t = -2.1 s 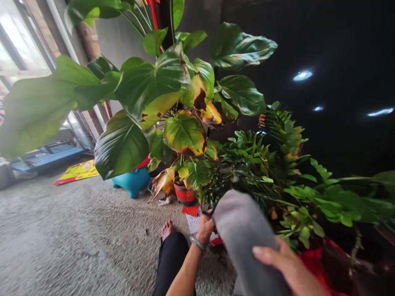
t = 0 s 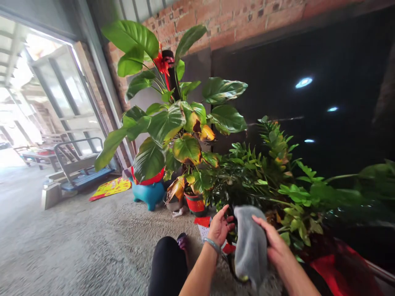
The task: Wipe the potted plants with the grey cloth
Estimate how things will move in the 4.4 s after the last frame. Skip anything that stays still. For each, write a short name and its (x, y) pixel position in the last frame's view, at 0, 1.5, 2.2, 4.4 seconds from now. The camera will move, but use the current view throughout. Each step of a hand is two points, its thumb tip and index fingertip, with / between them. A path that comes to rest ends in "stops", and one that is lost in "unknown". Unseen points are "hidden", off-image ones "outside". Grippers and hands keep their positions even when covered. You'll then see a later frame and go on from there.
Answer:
grey cloth: (250, 245) (264, 209) (254, 215) (254, 206)
left hand: (225, 206)/(227, 205) (221, 214)/(219, 211) (222, 215)/(219, 211) (213, 207)/(213, 202)
right hand: (246, 216)/(249, 217) (264, 195)/(263, 197) (252, 199)/(258, 202) (250, 193)/(250, 198)

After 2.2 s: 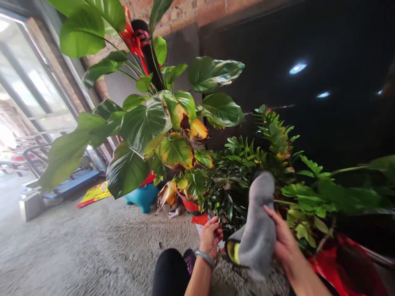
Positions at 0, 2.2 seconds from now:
left hand: (220, 223)/(217, 218) (210, 214)/(210, 208)
right hand: (255, 209)/(261, 212) (254, 207)/(253, 211)

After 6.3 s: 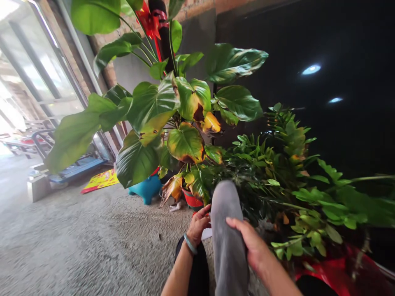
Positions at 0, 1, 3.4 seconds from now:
grey cloth: (227, 238) (246, 196) (279, 208)
right hand: (226, 218)/(229, 220) (243, 213)/(245, 206) (279, 205)/(284, 204)

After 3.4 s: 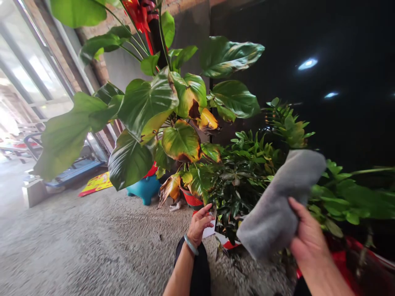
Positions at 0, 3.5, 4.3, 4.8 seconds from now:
grey cloth: (279, 206) (215, 219) (228, 248) (222, 242)
right hand: (279, 202)/(284, 201) (211, 212)/(213, 208) (232, 249)/(231, 236) (222, 234)/(225, 232)

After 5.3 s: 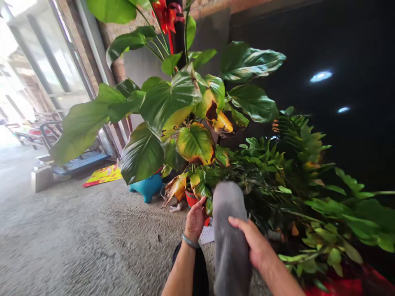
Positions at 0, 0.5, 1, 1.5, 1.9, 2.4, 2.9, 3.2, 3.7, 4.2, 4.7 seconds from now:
grey cloth: (230, 237) (236, 216) (236, 221) (233, 224) (226, 252) (225, 247) (228, 230) (244, 238) (237, 246) (230, 247) (232, 245)
right hand: (227, 219)/(231, 221) (238, 201)/(238, 204) (237, 205)/(236, 203) (236, 219)/(233, 210) (227, 247)/(228, 241) (225, 234)/(228, 231) (227, 214)/(229, 214) (247, 235)/(245, 227) (242, 244)/(241, 237) (233, 244)/(234, 240) (233, 229)/(236, 232)

